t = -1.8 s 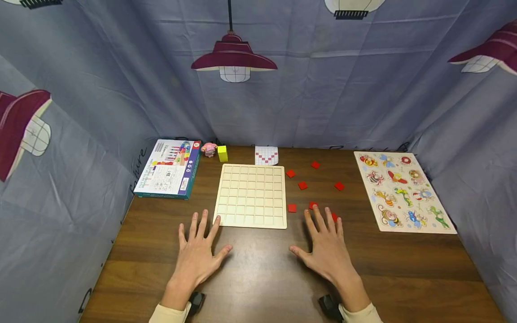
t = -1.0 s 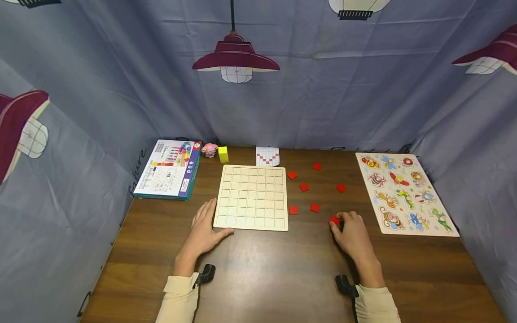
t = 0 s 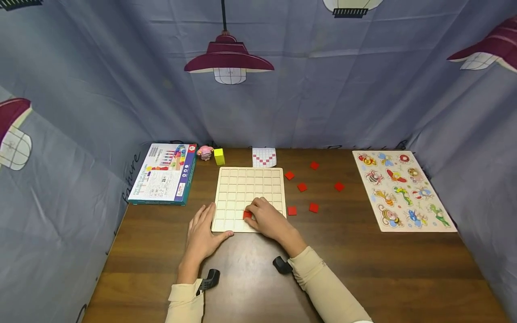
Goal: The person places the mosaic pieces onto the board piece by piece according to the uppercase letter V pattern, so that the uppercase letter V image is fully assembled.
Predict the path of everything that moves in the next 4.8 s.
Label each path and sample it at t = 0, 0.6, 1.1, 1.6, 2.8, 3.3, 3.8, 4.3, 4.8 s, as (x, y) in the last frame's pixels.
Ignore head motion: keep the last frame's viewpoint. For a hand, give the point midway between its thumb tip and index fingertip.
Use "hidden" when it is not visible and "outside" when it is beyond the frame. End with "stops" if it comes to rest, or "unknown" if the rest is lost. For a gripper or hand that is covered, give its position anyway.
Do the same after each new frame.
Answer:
red square mosaic tile: (313, 208) (313, 208) (313, 208) (313, 208) (242, 204) stops
right hand: (251, 216) (251, 216) (299, 207) (320, 210) (247, 205) (244, 206) (271, 206) (299, 212) (298, 211)

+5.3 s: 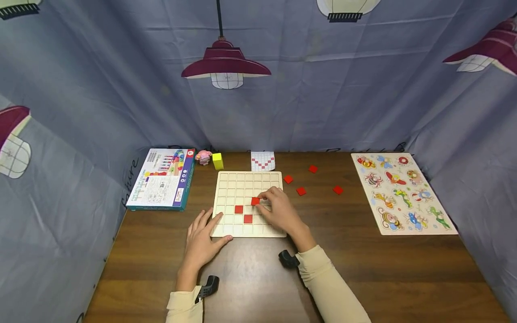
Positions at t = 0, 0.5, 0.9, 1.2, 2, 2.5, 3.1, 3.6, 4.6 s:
red square mosaic tile: (255, 201) (232, 199) stops
red square mosaic tile: (301, 191) (301, 191) (301, 191) (301, 191) (301, 191) (301, 194) (296, 192) (251, 185) (222, 192)
right hand: (263, 203) (238, 200) (237, 200) (236, 201) (307, 191) (309, 195) (302, 195) (258, 187) (228, 192)

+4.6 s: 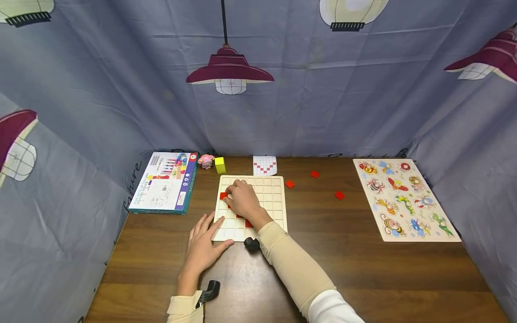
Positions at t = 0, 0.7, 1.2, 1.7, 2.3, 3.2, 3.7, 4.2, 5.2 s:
red square mosaic tile: (340, 196) (340, 196) (340, 195) (340, 195) (336, 197) (259, 213) stops
right hand: (230, 196) (238, 195) (330, 196) (348, 196) (346, 199) (267, 215) (265, 215) (299, 186) (300, 189)

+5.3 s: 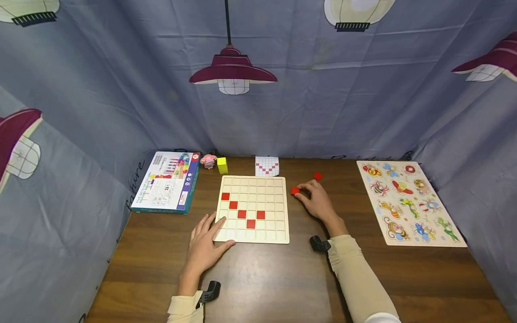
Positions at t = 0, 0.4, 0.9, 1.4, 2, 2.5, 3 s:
red square mosaic tile: (295, 191) (277, 202) (270, 206) stops
red square mosaic tile: (317, 176) (317, 176) (317, 176) (317, 176) (317, 176) (318, 178) (289, 189)
right hand: (301, 192) (283, 203) (276, 207) (290, 194) (324, 177) (325, 178) (298, 190)

